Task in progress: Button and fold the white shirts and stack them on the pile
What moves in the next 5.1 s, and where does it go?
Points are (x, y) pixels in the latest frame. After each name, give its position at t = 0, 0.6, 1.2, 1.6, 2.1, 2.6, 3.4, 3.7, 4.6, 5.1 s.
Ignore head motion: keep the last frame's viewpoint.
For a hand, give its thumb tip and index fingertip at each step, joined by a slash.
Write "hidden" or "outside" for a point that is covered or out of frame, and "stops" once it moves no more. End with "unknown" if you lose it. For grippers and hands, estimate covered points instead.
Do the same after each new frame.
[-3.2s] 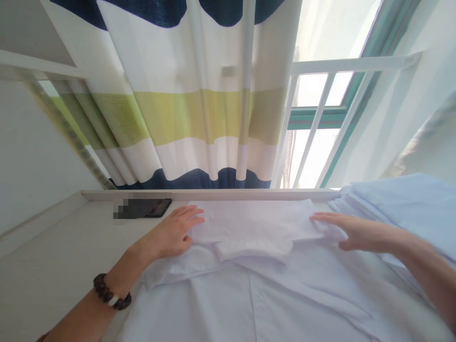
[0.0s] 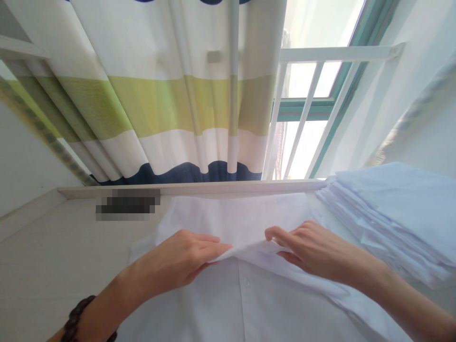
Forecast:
white button-up shirt: (244, 271) (244, 277) (244, 274) (246, 276) (245, 279) (247, 282) (245, 281) (245, 282) (243, 278) (244, 261)
left hand: (213, 256)/(237, 248) (224, 277)/(236, 258) (200, 229)/(188, 209) (219, 251)/(214, 223) (223, 267)/(226, 257) (223, 283)/(220, 285) (222, 275)/(212, 269) (218, 277)/(223, 275) (205, 247)/(211, 238) (207, 219)/(202, 202)
right hand: (285, 247)/(271, 243) (279, 291)/(264, 275) (275, 215)/(277, 201) (265, 239)/(266, 213) (268, 265)/(263, 253) (286, 278)/(283, 271) (279, 265)/(293, 264) (282, 266)/(281, 278) (289, 250)/(280, 247) (276, 211)/(276, 197)

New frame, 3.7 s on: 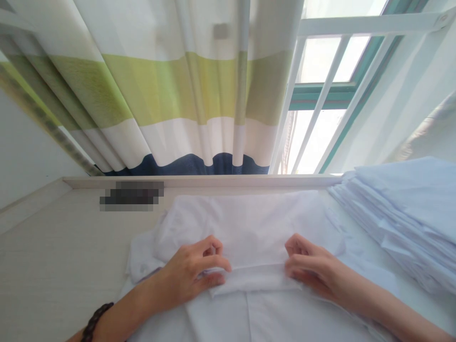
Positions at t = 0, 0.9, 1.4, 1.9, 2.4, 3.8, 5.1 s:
white button-up shirt: (249, 280) (247, 276) (248, 256) (248, 259) (248, 260) (246, 259) (249, 272)
left hand: (222, 276)/(227, 274) (208, 244)/(215, 234) (211, 213)/(205, 195) (174, 239)/(188, 228) (178, 235)/(182, 229) (174, 216)/(179, 216) unknown
right hand: (292, 269)/(290, 280) (300, 252)/(290, 248) (284, 208)/(284, 192) (317, 233)/(297, 222) (315, 226)/(308, 221) (308, 234)/(299, 228) (308, 273)/(285, 262)

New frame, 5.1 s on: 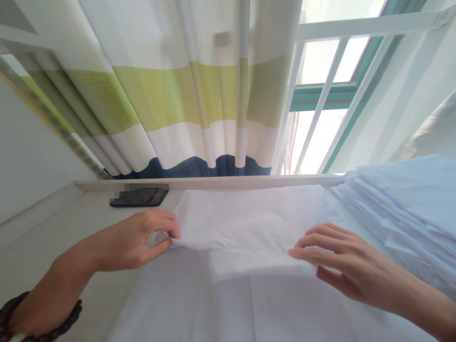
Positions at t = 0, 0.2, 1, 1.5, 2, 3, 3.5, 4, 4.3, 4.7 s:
right hand: (311, 270)/(288, 260) (311, 273)/(286, 253) (291, 204)/(294, 191) (269, 235)/(272, 208) (274, 253)/(265, 224) (281, 207)/(281, 194) (326, 185)/(320, 176) (324, 199)/(318, 201) (320, 194)/(314, 197) (300, 198)/(301, 194)

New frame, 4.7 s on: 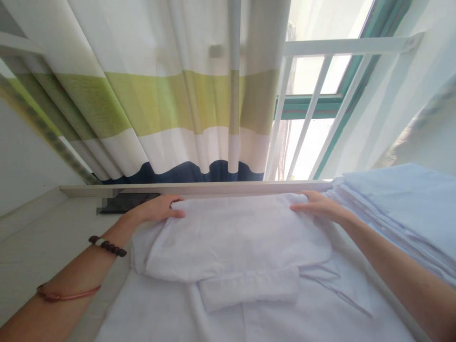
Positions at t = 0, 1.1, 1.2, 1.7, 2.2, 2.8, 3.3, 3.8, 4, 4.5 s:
white button-up shirt: (242, 280) (243, 257) (244, 257) (249, 263) (249, 262) (250, 266) (250, 268) (251, 259) stops
left hand: (187, 214)/(186, 206) (221, 242)/(227, 217) (220, 278)/(230, 244) (233, 319)/(246, 268) outside/(250, 267) (200, 297)/(209, 253) outside (217, 258)/(222, 245) (207, 285)/(216, 250) (184, 250)/(194, 251)
right hand: (290, 204)/(292, 200) (264, 248)/(262, 218) (270, 271)/(263, 235) (274, 316)/(258, 264) outside/(253, 285) outside/(254, 284) outside (300, 265)/(295, 258) (298, 261)/(296, 251) (317, 311)/(318, 321)

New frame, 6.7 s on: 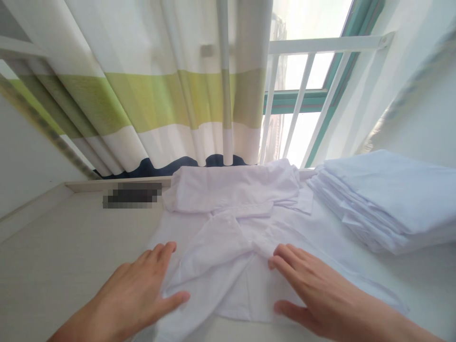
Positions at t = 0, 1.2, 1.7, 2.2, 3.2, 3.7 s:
white button-up shirt: (242, 242) (237, 247) (236, 248) (239, 248) (239, 242) (241, 233)
left hand: (183, 278)/(175, 247) (147, 296)/(179, 304) unknown
right hand: (279, 297)/(268, 270) (219, 253)/(218, 225) (285, 320)/(267, 323) outside/(248, 331) (316, 269)/(321, 260) (315, 247)/(332, 249)

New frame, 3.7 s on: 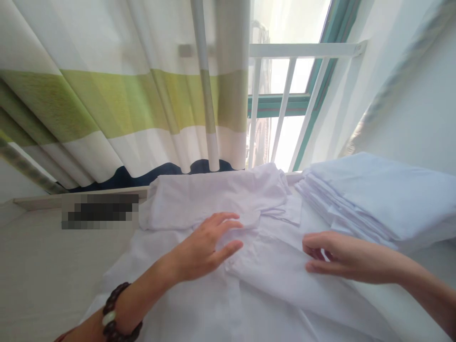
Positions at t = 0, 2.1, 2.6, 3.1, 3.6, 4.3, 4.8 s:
white button-up shirt: (224, 255) (233, 255) (232, 254) (232, 256) (232, 257) (232, 261) (233, 262)
left hand: (239, 242)/(244, 225) (235, 220)/(233, 222) (227, 217)/(226, 220) (265, 268)/(262, 249) (286, 332)/(295, 328) (271, 260)/(269, 233) (239, 324)/(267, 322)

